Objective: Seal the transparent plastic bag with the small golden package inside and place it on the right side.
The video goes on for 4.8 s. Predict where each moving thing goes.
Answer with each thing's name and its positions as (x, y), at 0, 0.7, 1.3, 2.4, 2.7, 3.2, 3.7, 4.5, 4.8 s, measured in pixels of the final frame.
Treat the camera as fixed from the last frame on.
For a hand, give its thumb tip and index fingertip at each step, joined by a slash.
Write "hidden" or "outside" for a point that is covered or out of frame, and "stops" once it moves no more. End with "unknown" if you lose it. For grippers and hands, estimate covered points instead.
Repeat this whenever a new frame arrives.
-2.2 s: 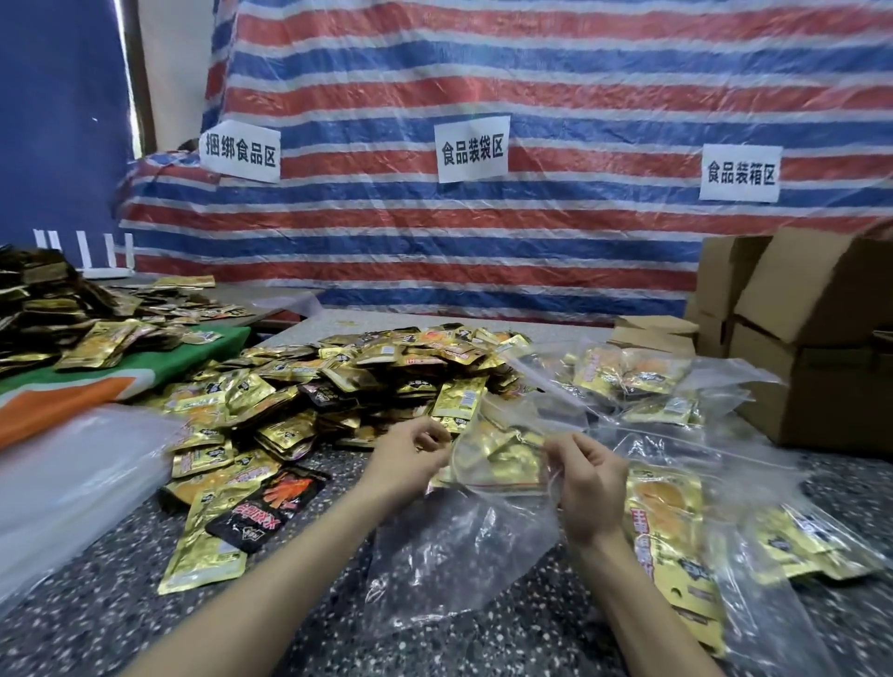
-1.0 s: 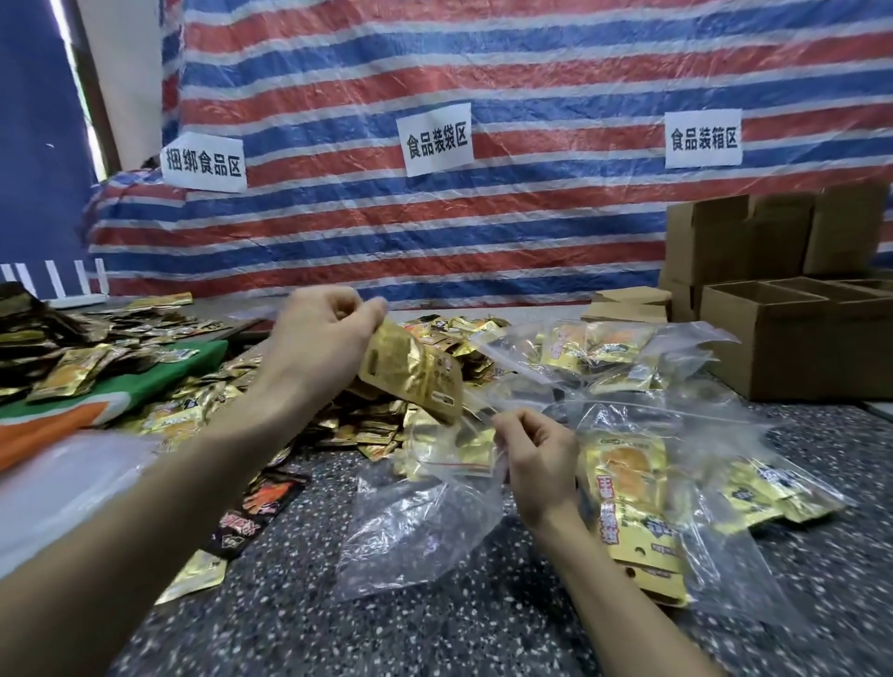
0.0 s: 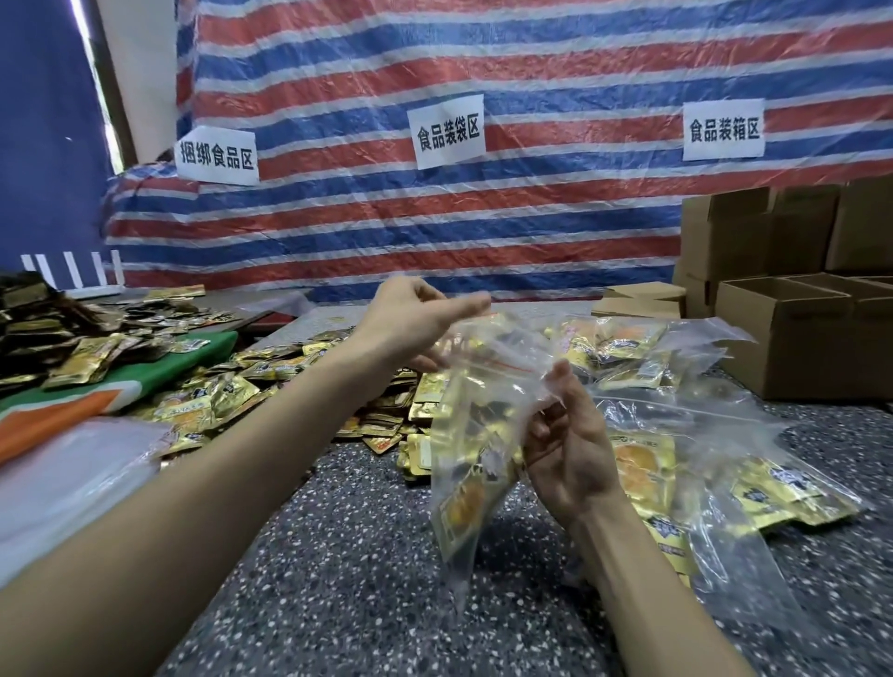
transparent zip bag: (481, 440) (477, 439) (473, 442) (472, 472) (473, 460) (471, 454) (472, 459) (402, 435) (384, 432)
bundle of golden snack packets: (472, 482) (459, 488) (460, 484) (473, 503) (470, 496) (472, 499) (465, 499) (378, 482) (350, 486)
bundle of golden snack packets: (421, 455) (431, 456) (398, 338) (491, 313) (476, 331) (469, 380) (489, 460) (417, 446) (396, 453)
left hand: (482, 297)/(455, 314) (455, 465)/(441, 457) (362, 338)/(369, 345) (488, 248)/(469, 264) (477, 262)/(462, 267) (504, 329)/(487, 325) (520, 342)/(487, 359) (355, 333)/(351, 344) (323, 306)/(322, 325)
right hand: (553, 369)/(531, 368) (530, 375)/(511, 378) (529, 376)/(509, 377) (523, 373)/(525, 400) (526, 369)/(519, 391) (507, 375)/(495, 379) (519, 373)/(494, 377) (475, 384)/(487, 341) (446, 393)/(444, 381)

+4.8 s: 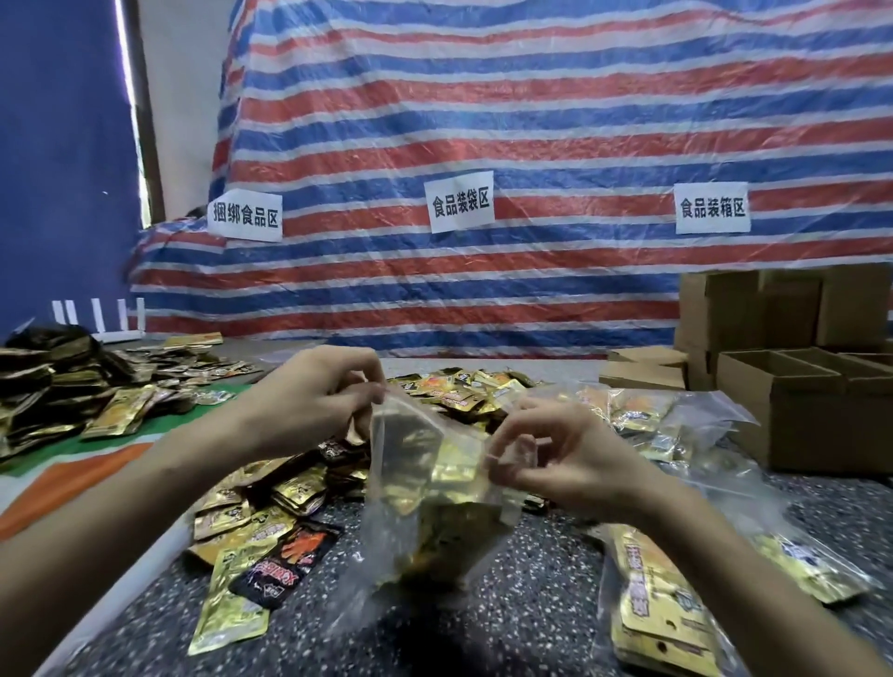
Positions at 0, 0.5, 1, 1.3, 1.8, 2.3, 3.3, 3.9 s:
transparent zip bag: (435, 505) (441, 567) (486, 567) (509, 569) (505, 572) (488, 558) (471, 566) (464, 586)
bundle of golden snack packets: (426, 561) (405, 641) (500, 659) (508, 656) (504, 649) (461, 633) (453, 636) (448, 660)
bundle of golden snack packets: (460, 530) (457, 611) (523, 606) (542, 595) (540, 600) (534, 588) (514, 580) (510, 596)
left hand: (382, 388)/(383, 406) (405, 490)/(369, 474) (384, 457)/(388, 441) (422, 507)/(422, 515) (425, 505)/(422, 528) (410, 444)/(408, 441) (420, 446)/(420, 443) (415, 448)/(413, 463)
right hand: (490, 470)/(489, 460) (542, 517)/(545, 524) (570, 475)/(561, 480) (573, 465)/(566, 472) (588, 472)/(581, 477) (590, 464)/(575, 467) (422, 448)/(423, 444) (426, 450)/(427, 455)

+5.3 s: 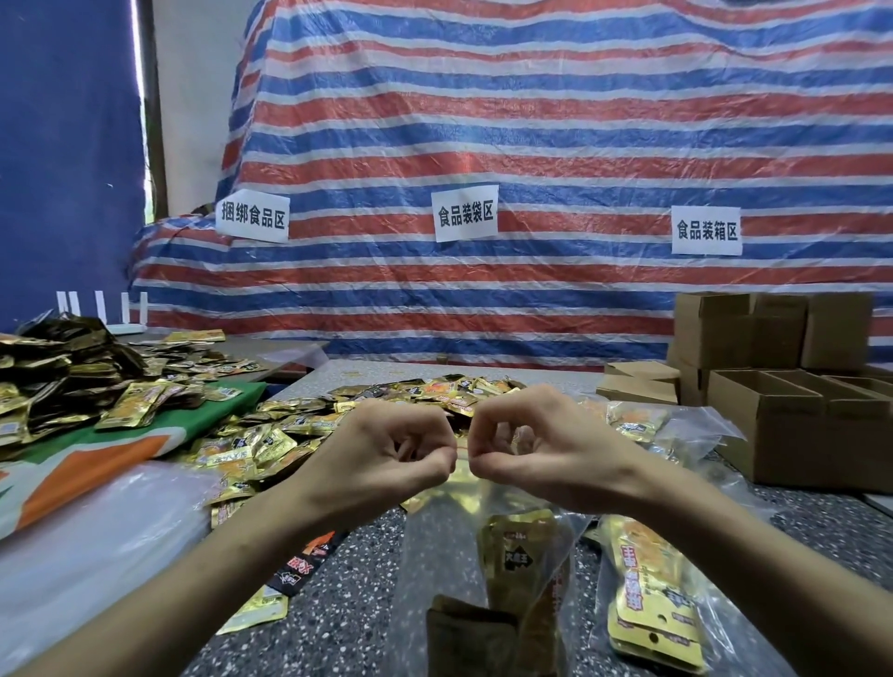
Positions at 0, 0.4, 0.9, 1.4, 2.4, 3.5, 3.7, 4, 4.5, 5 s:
transparent zip bag: (486, 569) (483, 561) (471, 556) (464, 567) (468, 565) (473, 571) (484, 567) (482, 574) (490, 573) (496, 576)
bundle of golden snack packets: (469, 639) (467, 639) (448, 631) (443, 639) (440, 630) (434, 636) (443, 627) (440, 636) stops
bundle of golden snack packets: (526, 579) (526, 583) (506, 581) (508, 587) (511, 583) (504, 587) (512, 589) (508, 591) (512, 600) (514, 604)
left hand: (452, 453)/(445, 472) (449, 460)/(441, 478) (416, 446)/(422, 461) (513, 465)/(508, 428) (527, 466)/(525, 469) (494, 467)/(495, 472) (498, 469)/(490, 472) (486, 473)/(485, 481) (478, 471)/(471, 484) (469, 460)/(467, 487)
right hand: (472, 463)/(478, 473) (501, 473)/(505, 477) (575, 468)/(578, 474) (561, 462)/(563, 472) (533, 463)/(536, 472) (499, 481)/(505, 488) (510, 469)/(514, 486) (493, 474)/(497, 482) (483, 469)/(486, 478) (470, 471)/(480, 483)

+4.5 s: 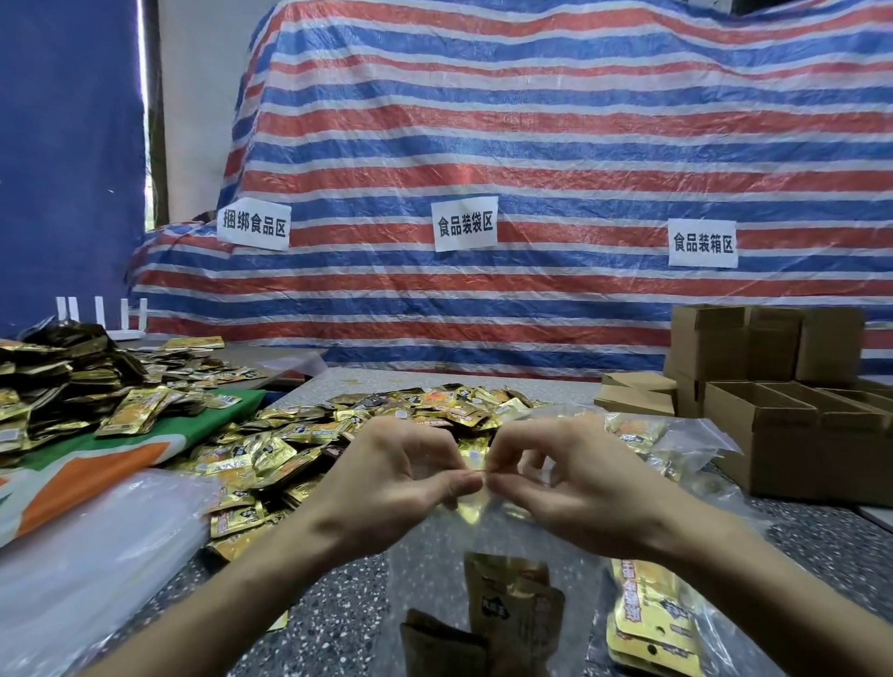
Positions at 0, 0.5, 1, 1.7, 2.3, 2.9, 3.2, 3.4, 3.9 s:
transparent zip bag: (491, 584) (497, 587) (496, 594) (505, 591) (506, 575) (535, 569) (567, 530) (580, 487) (569, 497)
bundle of golden snack packets: (444, 648) (445, 648) (429, 657) (437, 649) (457, 647) (477, 627) (517, 563) (533, 514) (540, 504)
bundle of golden snack packets: (513, 611) (515, 615) (492, 639) (496, 631) (530, 620) (558, 604) (589, 577) (590, 521) (580, 530)
left hand: (480, 482)/(473, 495) (472, 471)/(469, 498) (467, 470)/(454, 512) (449, 460)/(441, 503) (441, 441)/(442, 482) (489, 422)/(489, 453) (539, 394)/(528, 416) (548, 371)/(545, 398) (534, 523)/(540, 501)
right hand: (485, 480)/(488, 489) (473, 483)/(482, 494) (446, 481)/(454, 487) (446, 471)/(458, 481) (554, 494)/(563, 512) (633, 514)/(643, 531) (646, 477)/(672, 507) (650, 427)/(652, 452) (601, 459)/(635, 420)

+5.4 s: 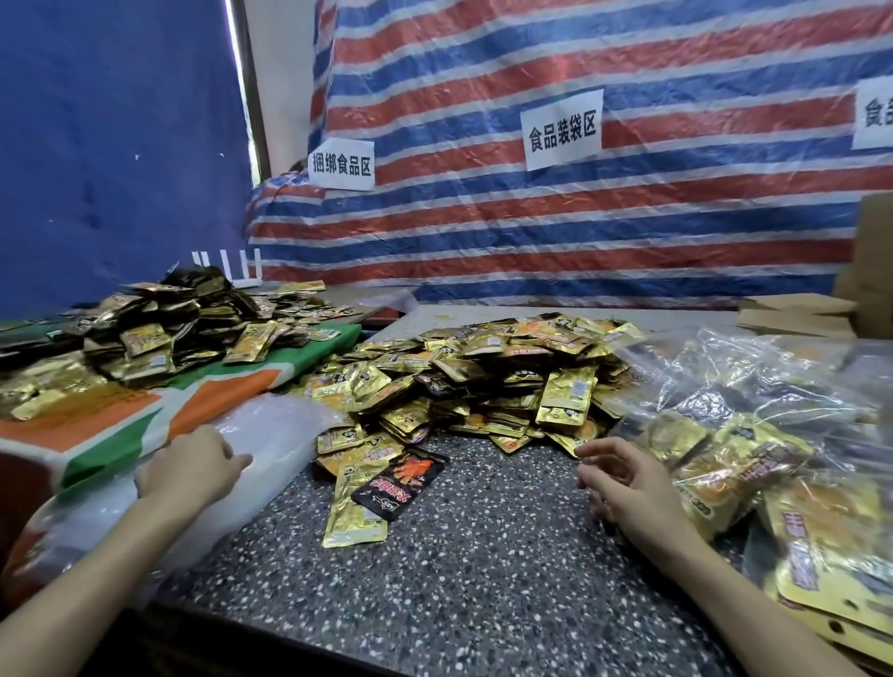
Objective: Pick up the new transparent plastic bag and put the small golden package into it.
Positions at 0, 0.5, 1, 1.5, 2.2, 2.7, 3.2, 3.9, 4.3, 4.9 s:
transparent zip bag: (209, 468) (376, 399) (547, 458) (557, 466) (569, 514) (534, 473) (534, 461) (557, 459) (561, 479) (573, 516)
bundle of golden snack packets: hidden hidden hidden hidden hidden hidden hidden (455, 365) (437, 367) (454, 330)
left hand: (248, 458)/(219, 486) (433, 398)/(435, 405) (568, 477)/(582, 479) (526, 445)/(542, 463) (560, 477)/(554, 497) (498, 441)/(504, 465) (495, 429)/(504, 455) (459, 369)/(437, 373) (413, 341)/(413, 343) (422, 276)/(419, 275)
right hand: (576, 470)/(573, 455) (580, 452)/(571, 454) (574, 465)/(567, 463) (586, 471)/(581, 483) (568, 467)/(582, 493) (613, 461)/(603, 446) (594, 478)/(579, 476) (602, 463)/(589, 470) (608, 463)/(596, 471) (602, 467)/(588, 476)

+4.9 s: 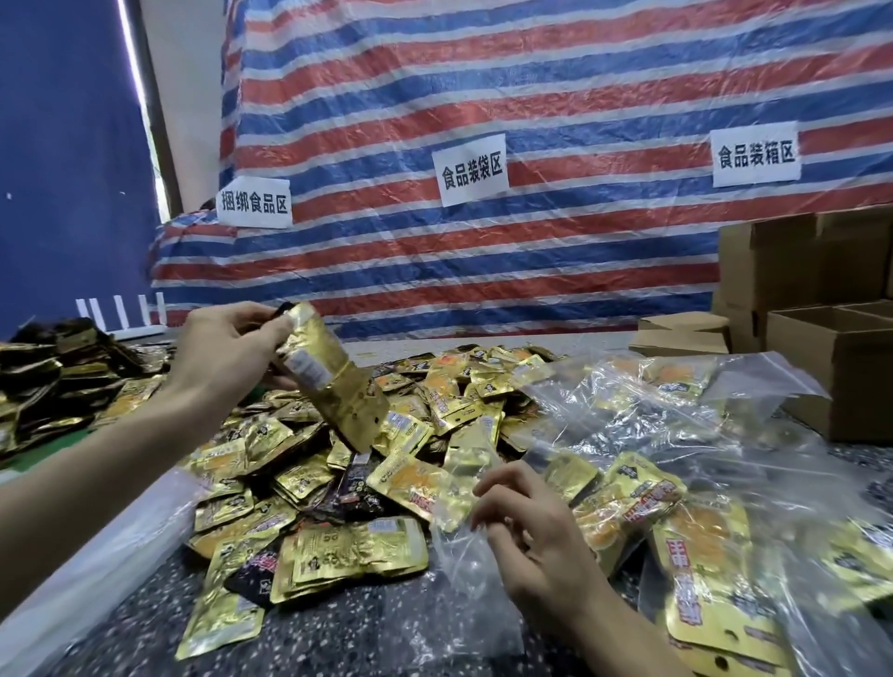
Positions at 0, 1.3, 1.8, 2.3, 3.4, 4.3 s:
transparent zip bag: (458, 579) (496, 559) (490, 474) (496, 470) (481, 506) (496, 502)
bundle of golden snack packets: (332, 377) (480, 543) (483, 525) (489, 524) (490, 543) (480, 557)
bundle of golden snack packets: (349, 556) (349, 556) (349, 556) (359, 556) (473, 377) (499, 506)
left hand: (288, 321)/(288, 320) (442, 483)/(449, 459) (455, 356)/(449, 334) (344, 611)/(358, 529) (438, 386)/(511, 321) (482, 495)/(473, 473)
right hand: (486, 517)/(475, 529) (518, 480)/(501, 472) (547, 455)/(531, 443) (545, 449)/(531, 441) (541, 469)/(519, 457) (543, 446)/(528, 431)

